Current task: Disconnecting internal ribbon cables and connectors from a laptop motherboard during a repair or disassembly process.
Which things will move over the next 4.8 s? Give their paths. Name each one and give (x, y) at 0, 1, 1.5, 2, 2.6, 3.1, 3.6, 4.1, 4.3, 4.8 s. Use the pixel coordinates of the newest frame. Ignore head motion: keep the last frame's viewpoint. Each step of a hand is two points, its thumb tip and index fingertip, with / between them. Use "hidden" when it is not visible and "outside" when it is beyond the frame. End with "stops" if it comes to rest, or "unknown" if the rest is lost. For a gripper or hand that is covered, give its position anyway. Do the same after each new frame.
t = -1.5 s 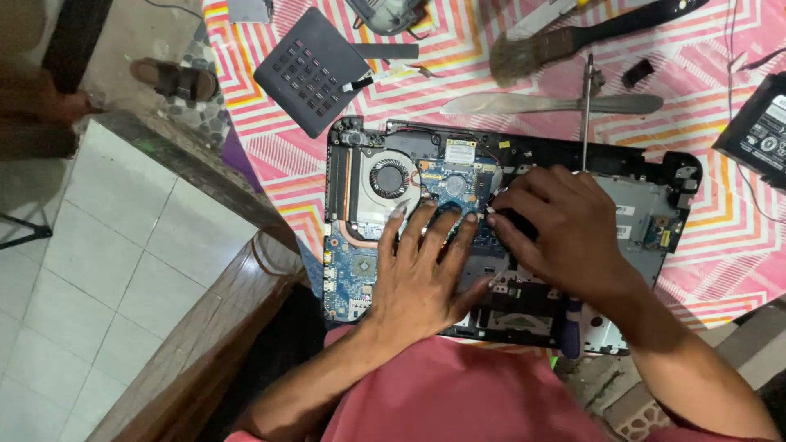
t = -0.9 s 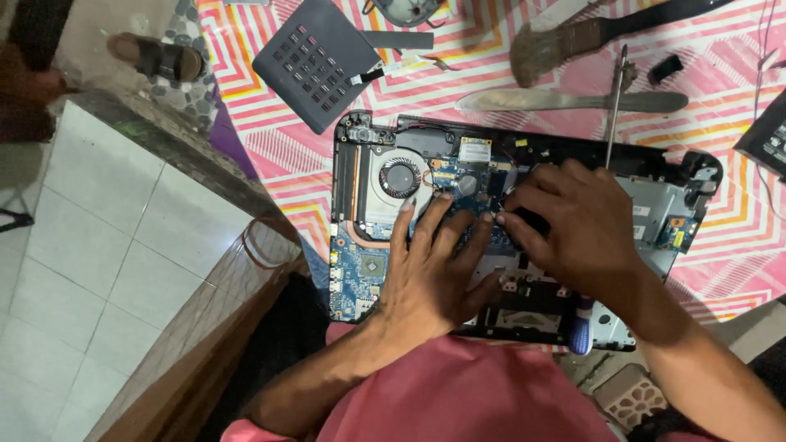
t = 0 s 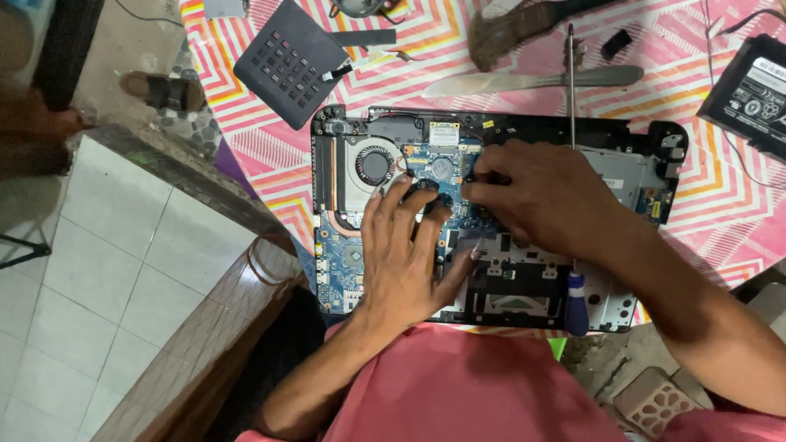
left hand: (470, 250)/(450, 212) (484, 242)/(481, 223) (494, 228)/(498, 237) (462, 218)/(469, 217) (450, 231)/(442, 213) (461, 244)/(452, 210) (466, 249)/(464, 208) (467, 240)/(469, 203) (466, 236)/(468, 200) (471, 249)/(462, 198)
right hand: (486, 198)/(470, 194) (508, 228)/(503, 222) (519, 245)/(512, 239) (502, 227)/(502, 214) (490, 202)/(491, 199) (487, 201)/(487, 199) (483, 201)/(482, 197) (480, 193)/(481, 189) (483, 194)/(477, 191) (621, 180)/(606, 177)

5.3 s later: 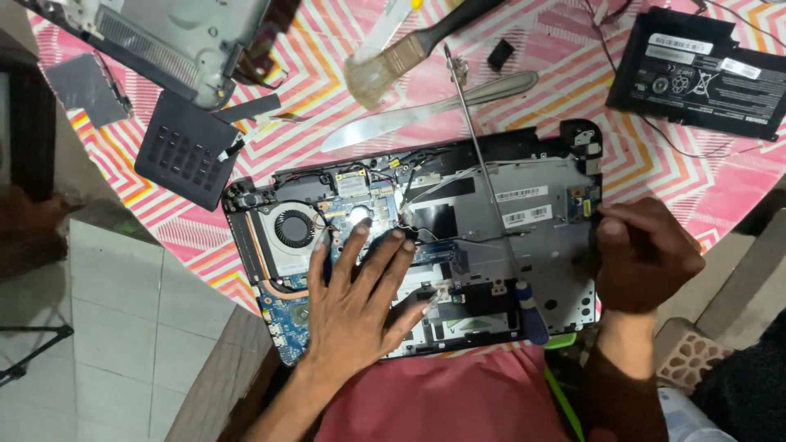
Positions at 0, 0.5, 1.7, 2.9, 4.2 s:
thin black connector cable: (481, 241) (481, 241) (466, 263) (454, 260) (458, 257)
left hand: (429, 301)/(410, 247) (431, 303)/(408, 248) (427, 311)/(406, 256) (417, 310)/(394, 261) (415, 307)/(397, 255)
right hand: (611, 217)/(604, 204) (591, 210)/(584, 212) (487, 242)/(482, 244) (460, 230)/(455, 221) (467, 229)/(469, 223)

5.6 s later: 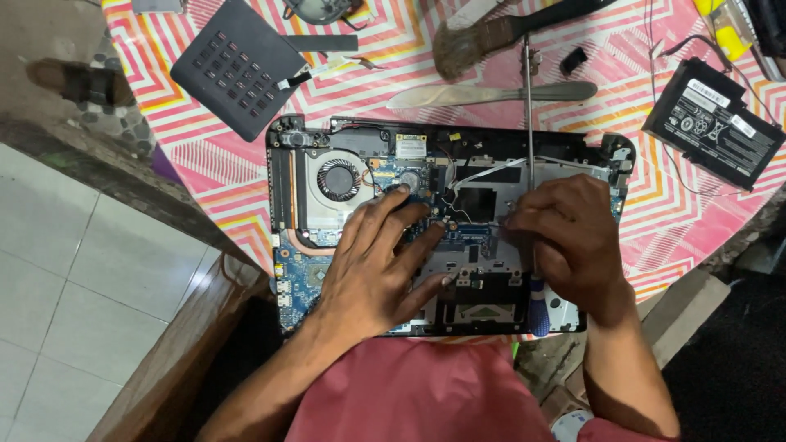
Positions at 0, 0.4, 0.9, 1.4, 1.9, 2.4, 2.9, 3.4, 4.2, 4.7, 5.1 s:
left hand: (445, 279)/(442, 229) (447, 275)/(441, 228) (446, 278)/(440, 229) (447, 278)/(441, 229) (446, 277)/(441, 229) (446, 277)/(440, 229) (485, 301)/(491, 244) (507, 292)/(502, 237) (518, 293)/(516, 244) (520, 306)/(519, 245) (518, 304)/(519, 248)
right hand: (537, 229)/(510, 226) (524, 209)/(521, 193) (513, 215)/(512, 204) (508, 218)/(503, 212) (522, 211)/(516, 210) (518, 210)/(512, 211) (516, 209)/(514, 202) (511, 205)/(505, 195) (526, 203)/(523, 200) (525, 189)/(519, 176) (529, 242)/(549, 241)

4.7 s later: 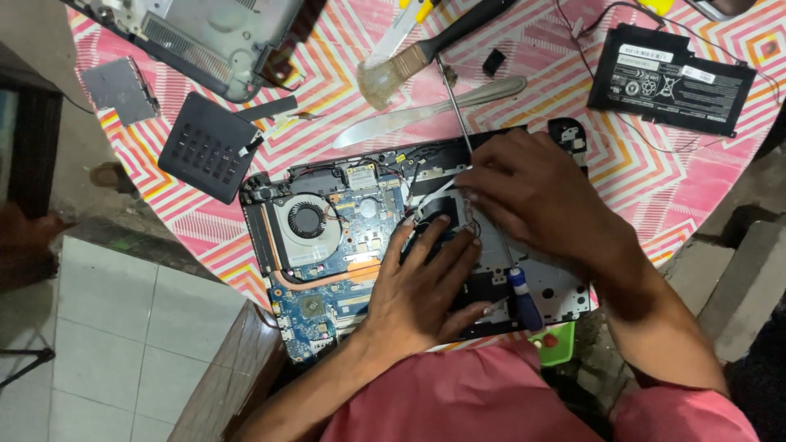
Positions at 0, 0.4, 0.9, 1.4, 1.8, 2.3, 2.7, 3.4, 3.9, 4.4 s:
long screwdriver with blue and white handle: (483, 193) (487, 198) (536, 183) (592, 165) (591, 150) stops
thin black connector cable: (473, 223) (472, 222) (472, 222) (472, 222) (476, 235) (479, 233) (478, 234) (475, 218) (481, 208) (472, 208)
left hand: (490, 304)/(479, 245) (488, 302)/(481, 248) (491, 300)/(482, 255) (476, 304)/(472, 262) (347, 252)/(309, 213) (353, 248)/(319, 211) (353, 246)/(319, 210) (351, 245)/(317, 211) (350, 244)/(317, 211) (345, 237)/(317, 208)
right hand: (468, 193)/(460, 181) (494, 240)/(512, 235) (601, 218)/(607, 194) (608, 207)/(608, 206) (502, 224)/(481, 203) (501, 212)/(488, 200) (499, 211)/(487, 199) (508, 208)/(514, 205) (528, 197)/(529, 197) (515, 198)/(519, 195)

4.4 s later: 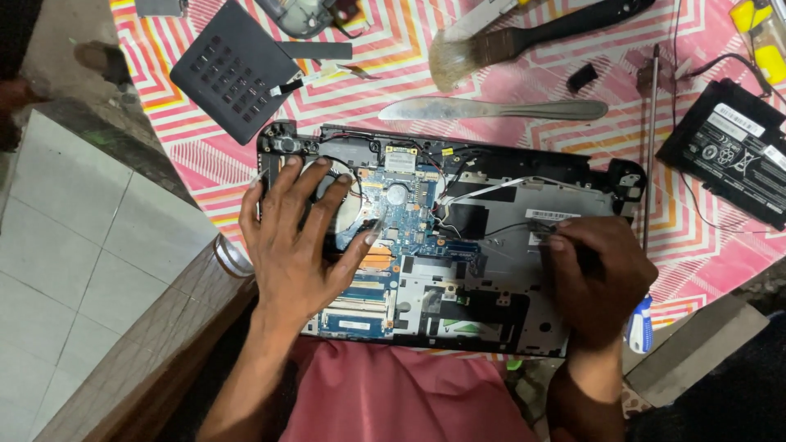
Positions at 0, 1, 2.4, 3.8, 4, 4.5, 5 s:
thin black connector cable: (506, 227) (511, 223) (511, 210) (488, 250) (488, 250) hidden hidden
left hand: (369, 225)/(347, 185) (360, 219)/(335, 192) (353, 214)/(341, 198) (427, 217)/(433, 182) (436, 196)/(448, 169) (439, 213)/(445, 182) (445, 217)/(454, 175)
right hand: (558, 232)/(561, 229) (563, 235)/(558, 228) (553, 221)/(550, 216) (507, 186)/(499, 190) (500, 176)/(490, 182) (500, 171)/(488, 181) (494, 169)/(485, 175)

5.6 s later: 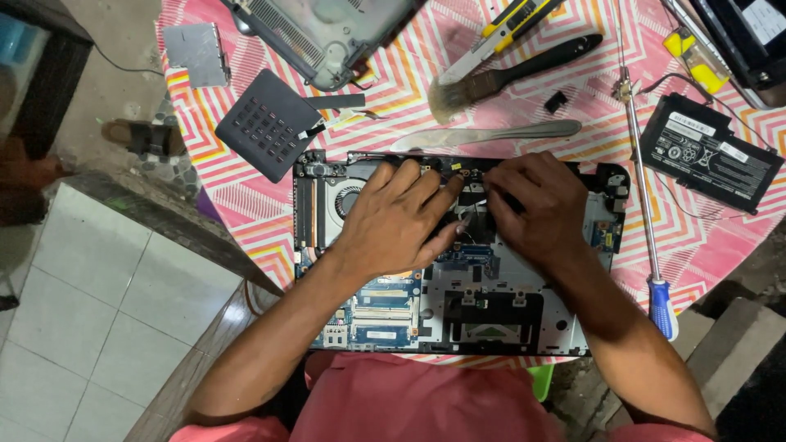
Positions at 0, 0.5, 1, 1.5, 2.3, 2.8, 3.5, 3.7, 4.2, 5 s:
left hand: (462, 221)/(461, 182) (470, 226)/(465, 178) (474, 230)/(464, 176) (477, 231)/(465, 178) (478, 234)/(464, 185) (478, 234)/(466, 189) (475, 230)/(460, 191) (476, 235)/(466, 196) (477, 239)/(475, 184) (402, 191)/(428, 164)
right hand: (489, 177)/(486, 180) (492, 176)/(481, 180) (490, 172)/(485, 172) (488, 172)/(485, 174) (495, 172)/(493, 174) (491, 181)/(496, 177) (507, 180)/(495, 176) (510, 175)/(503, 171) (499, 181)/(494, 181) (487, 206)/(487, 211)

